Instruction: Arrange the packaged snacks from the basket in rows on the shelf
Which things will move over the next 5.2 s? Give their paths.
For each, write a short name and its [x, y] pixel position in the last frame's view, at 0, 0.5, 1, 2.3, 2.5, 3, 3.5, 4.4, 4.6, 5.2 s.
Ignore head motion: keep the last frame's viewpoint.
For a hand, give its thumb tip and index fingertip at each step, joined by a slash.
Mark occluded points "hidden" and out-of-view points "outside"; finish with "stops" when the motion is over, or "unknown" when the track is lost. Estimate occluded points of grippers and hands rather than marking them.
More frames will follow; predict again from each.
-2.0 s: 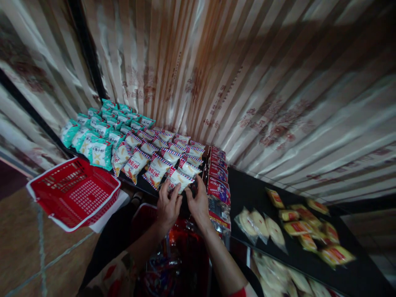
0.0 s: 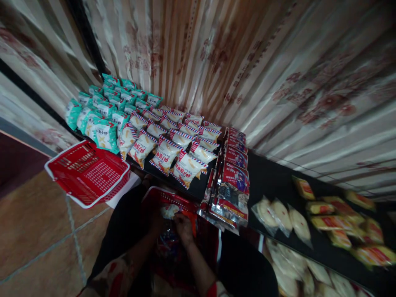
white snack bag with striped edges: [170, 212] [171, 219] [167, 223] [160, 159] [159, 157] [160, 161] [163, 161] [163, 157] [162, 159] [160, 160]
left hand: [163, 207]/[162, 206] [159, 213]/[158, 215] [154, 232]/[157, 229] [153, 179]/[149, 163] [155, 175]/[149, 162] [151, 175]/[148, 161] [161, 175]/[151, 162] stops
right hand: [175, 217]/[173, 216] [176, 237]/[176, 235] unknown

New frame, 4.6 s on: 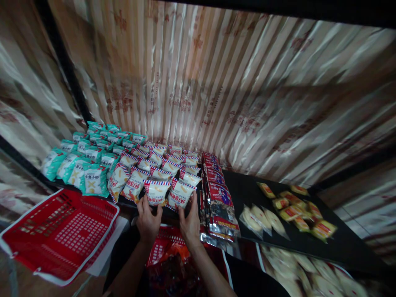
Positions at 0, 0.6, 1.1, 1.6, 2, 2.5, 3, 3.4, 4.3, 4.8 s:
white snack bag with striped edges: [157, 192] [154, 194] [155, 193] [155, 194] [154, 199] [176, 205] [179, 203] [180, 200] [181, 198] [179, 197]
white snack bag with striped edges: [180, 195] [181, 194] [181, 194] [182, 195] [182, 195] [184, 183] stops
left hand: [157, 204]/[147, 194] [157, 206]/[145, 196] [158, 205]/[144, 194] [158, 205]/[143, 194] [157, 211]/[144, 199] [171, 217]/[163, 202] [174, 215]/[167, 202] [173, 214]/[169, 201] [174, 210]/[169, 198] [156, 205]/[156, 195]
right hand: [182, 206]/[195, 191] [182, 204]/[195, 191] [182, 203]/[193, 190] [182, 204]/[192, 191] [182, 205]/[193, 191] [193, 210]/[196, 199] [183, 213]/[189, 201] [184, 211]/[189, 200] [180, 210]/[189, 198] [180, 209]/[187, 200]

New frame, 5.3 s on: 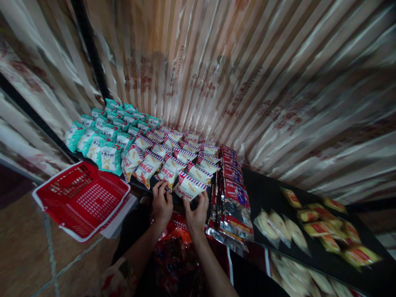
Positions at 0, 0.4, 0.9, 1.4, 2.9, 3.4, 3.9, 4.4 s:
left hand: [167, 192]/[168, 182] [166, 191]/[166, 180] [168, 197]/[169, 191] [169, 196]/[172, 190] [165, 180]/[161, 167] [154, 172]/[146, 159] [156, 170]/[147, 158] [146, 173]/[135, 160]
right hand: [187, 197]/[196, 190] [184, 196]/[194, 190] [185, 199]/[195, 191] [186, 195]/[193, 192] [187, 193]/[195, 188] [187, 192]/[204, 182] stops

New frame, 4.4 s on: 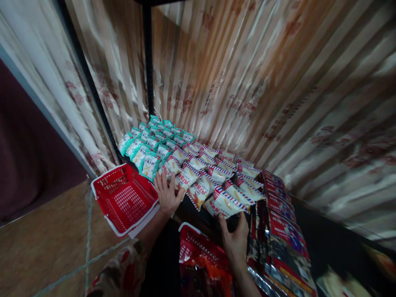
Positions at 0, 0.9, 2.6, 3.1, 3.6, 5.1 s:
left hand: [181, 185]/[172, 172] [162, 161]/[152, 154] [131, 150]/[125, 149] [135, 152]/[126, 150] [141, 156]/[133, 152] [204, 251]/[212, 248]

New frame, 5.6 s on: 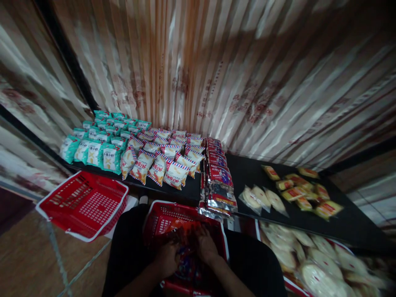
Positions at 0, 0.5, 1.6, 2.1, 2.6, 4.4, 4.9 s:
left hand: [177, 258]/[185, 251] [176, 194]/[181, 184] [187, 189]/[190, 180] [186, 188]/[190, 180] [183, 193]/[189, 185] [73, 274]/[90, 263] [89, 223]/[101, 204]
right hand: [197, 242]/[190, 235] [204, 177]/[202, 169] [200, 155]/[197, 152] [207, 141]/[195, 142] [217, 149]/[209, 147] outside/[107, 296] unknown

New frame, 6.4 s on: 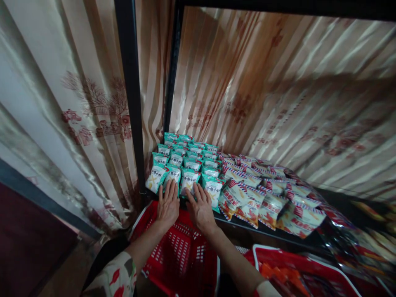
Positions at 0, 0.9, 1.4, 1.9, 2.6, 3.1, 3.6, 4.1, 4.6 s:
left hand: [177, 199]/[178, 184] [196, 214]/[200, 200] [219, 224]/[226, 211] [229, 222]/[234, 211] [228, 223]/[235, 211] [234, 219]/[241, 210] [233, 218]/[239, 210] stops
right hand: [190, 202]/[185, 190] [210, 210]/[206, 196] [250, 216]/[244, 204] [245, 199]/[236, 192] [239, 181]/[232, 178] [241, 165]/[238, 168] [240, 157]/[235, 158] [227, 158]/[223, 159] unknown

